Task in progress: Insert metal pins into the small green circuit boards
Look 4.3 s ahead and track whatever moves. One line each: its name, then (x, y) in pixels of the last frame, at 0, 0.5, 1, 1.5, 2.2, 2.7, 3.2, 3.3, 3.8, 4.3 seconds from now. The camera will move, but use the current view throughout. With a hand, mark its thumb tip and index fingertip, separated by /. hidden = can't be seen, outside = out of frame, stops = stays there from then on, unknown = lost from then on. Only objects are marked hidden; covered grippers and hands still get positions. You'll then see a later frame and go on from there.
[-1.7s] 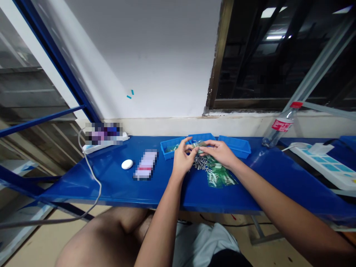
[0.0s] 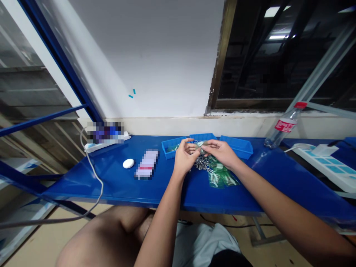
left hand: (202, 149)/(195, 142) (201, 148)/(195, 142) (199, 147)/(197, 143) (192, 145)/(193, 142) (183, 147)/(186, 144) (195, 151)/(199, 149) (200, 150)/(202, 147) (199, 149)/(201, 147) (201, 149)/(201, 148) (199, 151)/(201, 149)
right hand: (203, 147)/(202, 146) (203, 148)/(203, 146) (205, 143)/(203, 142) (203, 146)/(202, 143) (194, 164)/(193, 164) (198, 163)/(195, 163) (201, 151)/(204, 148) (201, 151)/(203, 148) (203, 152)/(199, 149) (201, 150)/(199, 147)

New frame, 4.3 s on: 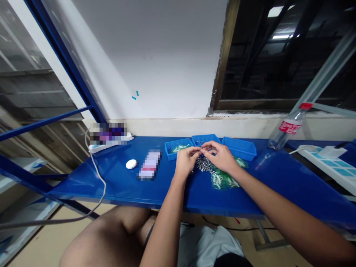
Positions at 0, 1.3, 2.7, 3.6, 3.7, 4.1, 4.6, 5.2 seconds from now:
left hand: (201, 152)/(203, 149) (201, 152)/(202, 149) (192, 146)/(194, 144) (192, 145)/(196, 144) (191, 144)/(195, 144) (188, 143)/(193, 143) (191, 145)/(195, 144) (195, 149)/(200, 147)
right hand: (203, 151)/(202, 148) (203, 151)/(204, 147) (221, 143)/(223, 147) (187, 186)/(183, 188) (187, 184)/(183, 184) (189, 183)/(182, 182) (196, 172)/(192, 174) (196, 171)/(193, 172)

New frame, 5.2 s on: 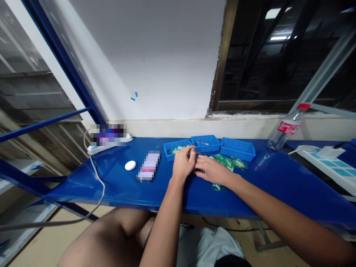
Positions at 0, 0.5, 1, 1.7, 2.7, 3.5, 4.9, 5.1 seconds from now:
left hand: (194, 150)/(199, 148) (194, 149)/(198, 149) (201, 156)/(204, 151) (199, 152)/(201, 149) (200, 156)/(205, 152) (199, 149)/(201, 148) (201, 153)/(203, 151) (201, 155)/(203, 151)
right hand: (195, 172)/(192, 173) (202, 157)/(199, 155) (202, 151)/(202, 149) (203, 153)/(199, 148) (204, 155)/(202, 151) (222, 143)/(220, 144) (205, 154)/(202, 152) (204, 153)/(203, 151)

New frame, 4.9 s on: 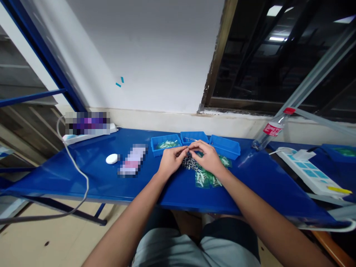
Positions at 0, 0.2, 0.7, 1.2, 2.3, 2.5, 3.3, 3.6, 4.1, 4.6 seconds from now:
left hand: (188, 151)/(190, 148) (188, 153)/(190, 149) (187, 155)/(191, 150) (190, 152)/(192, 154) (186, 154)/(188, 147) (185, 151)/(187, 148) (182, 149)/(185, 147) (181, 148)/(184, 147) (182, 149)/(185, 147) (188, 155)/(191, 151)
right hand: (191, 152)/(189, 150) (191, 151)/(190, 148) (191, 152)/(190, 151) (193, 153)/(189, 150) (192, 153)/(189, 150) (210, 143)/(206, 141) (192, 165)/(191, 161) (193, 163)/(191, 162) (188, 164)/(187, 166) (191, 155)/(191, 153)

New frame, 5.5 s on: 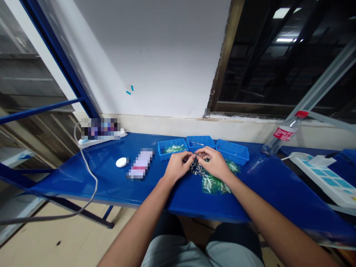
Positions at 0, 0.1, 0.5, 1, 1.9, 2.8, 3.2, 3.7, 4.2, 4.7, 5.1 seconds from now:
left hand: (195, 157)/(197, 157) (196, 157)/(198, 157) (194, 159)/(196, 156) (195, 156)/(196, 157) (193, 158)/(195, 156) (189, 154)/(187, 161) (189, 155)/(183, 166) (184, 156)/(181, 165) (185, 157)/(182, 165) stops
right hand: (198, 157)/(195, 155) (198, 158)/(195, 155) (197, 157)/(196, 156) (199, 159)/(196, 156) (205, 155)/(201, 152) (214, 149)/(213, 150) (203, 157)/(203, 160) (196, 174)/(198, 169) (206, 185)/(201, 180) (205, 176)/(200, 176) (201, 185)/(197, 175)

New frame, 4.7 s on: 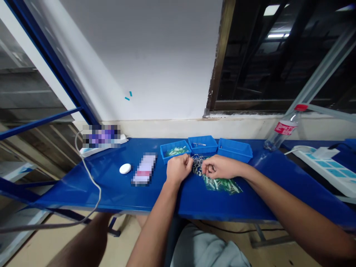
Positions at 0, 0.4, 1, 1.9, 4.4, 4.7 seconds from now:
small green circuit board: hidden (206, 178) (207, 177) (202, 155) (203, 151) (205, 151)
left hand: (189, 158)/(187, 167) (190, 159)/(186, 166) (193, 156)/(188, 165) (205, 165)/(203, 153) (185, 258)/(187, 253) (214, 179)/(215, 184)
right hand: (210, 176)/(205, 176) (207, 185)/(202, 176) (206, 173)/(206, 169) (206, 154)/(206, 147) (206, 151)/(208, 150) (207, 149)/(210, 147)

